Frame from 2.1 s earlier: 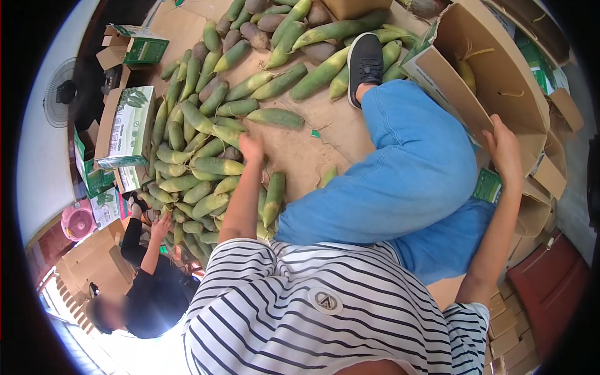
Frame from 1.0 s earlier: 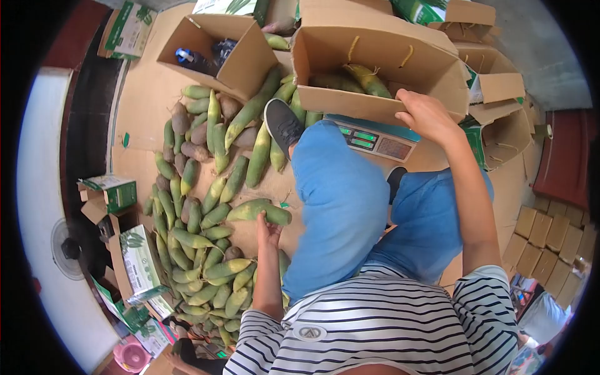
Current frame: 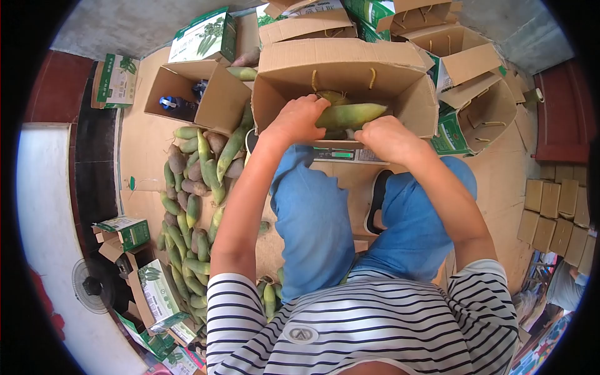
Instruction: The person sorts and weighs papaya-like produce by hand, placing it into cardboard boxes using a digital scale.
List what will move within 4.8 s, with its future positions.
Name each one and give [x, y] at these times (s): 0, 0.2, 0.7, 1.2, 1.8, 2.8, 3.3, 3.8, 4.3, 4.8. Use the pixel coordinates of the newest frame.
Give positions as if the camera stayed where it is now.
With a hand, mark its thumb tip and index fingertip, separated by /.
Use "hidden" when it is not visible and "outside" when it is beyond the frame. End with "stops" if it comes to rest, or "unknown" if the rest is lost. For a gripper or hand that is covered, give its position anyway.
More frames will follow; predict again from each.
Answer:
long green radish with pale tip: [350, 115] [325, 122] stops
dull green radish: [262, 228] [262, 228] [262, 228] [252, 223] [253, 204] [348, 105] stops
large green and yellow radish: [250, 181] [250, 181] [250, 181] [250, 181] [250, 181] [250, 181] [250, 181] [252, 177] [258, 189] [251, 127]
left hand: [320, 126]/[325, 103] [286, 115]/[282, 95] [257, 232]/[246, 227] [253, 235]/[251, 226] [258, 213]/[239, 201] [269, 204]/[260, 197] [271, 242]/[265, 240] [256, 200]/[240, 193] [268, 208]/[260, 210] [251, 180]/[226, 159]

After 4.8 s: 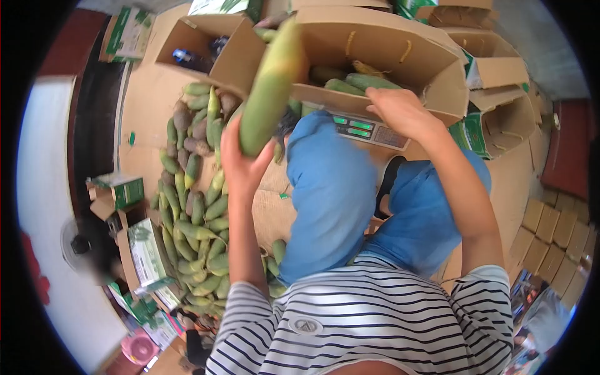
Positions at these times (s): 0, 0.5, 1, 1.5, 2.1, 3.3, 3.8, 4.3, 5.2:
open cardboard box with yellow handles: [377, 64] [377, 64] [377, 64] [377, 64] [377, 64] [371, 73] [371, 63] [372, 77] [479, 223]
large green and yellow radish: [272, 86] [377, 68] stops
plump green radish with yellow tip: hidden [255, 270] [255, 270] [260, 262] [210, 96] [340, 86] stops
left hand: [269, 141]/[245, 113] [283, 200]/[275, 190] [267, 274]/[256, 270] [269, 266]/[256, 261] [217, 117]/[205, 105] [405, 119]/[391, 77] [365, 109]/[369, 95] [376, 122]/[375, 113] [475, 253]/[477, 251]
right hand: [372, 106]/[379, 100] [369, 105]/[370, 92] [366, 101]/[371, 90] [367, 104]/[370, 91] [368, 107]/[376, 98] [411, 71]/[412, 68] [433, 43]/[429, 29] [430, 65]/[430, 60] [513, 221]/[515, 221]

